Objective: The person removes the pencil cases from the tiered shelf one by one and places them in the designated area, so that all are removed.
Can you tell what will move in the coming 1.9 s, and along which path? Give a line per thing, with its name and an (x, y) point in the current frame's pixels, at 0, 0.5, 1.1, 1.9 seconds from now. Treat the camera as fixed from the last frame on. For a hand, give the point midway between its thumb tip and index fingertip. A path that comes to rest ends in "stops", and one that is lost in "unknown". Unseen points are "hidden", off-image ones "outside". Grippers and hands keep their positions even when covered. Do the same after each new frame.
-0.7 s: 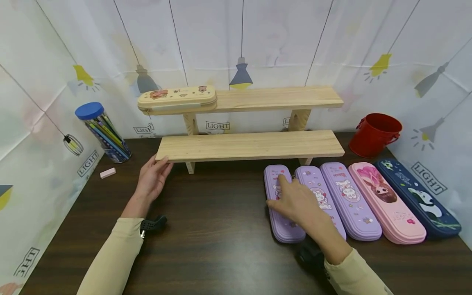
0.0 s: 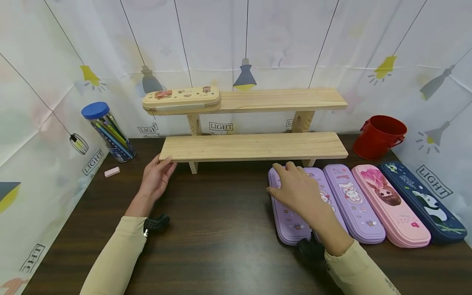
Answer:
right hand: (278, 176) (254, 153) (223, 120) (206, 104)

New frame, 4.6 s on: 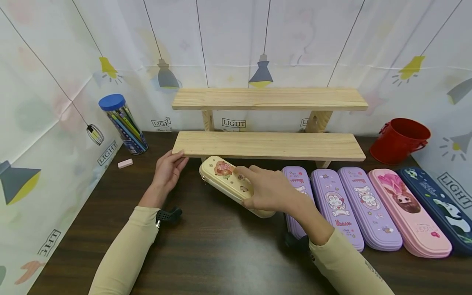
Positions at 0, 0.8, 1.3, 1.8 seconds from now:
cream cartoon pencil case: (237, 185) (258, 197) (266, 201) (267, 202)
right hand: (247, 186) (262, 192) (268, 196) (268, 200)

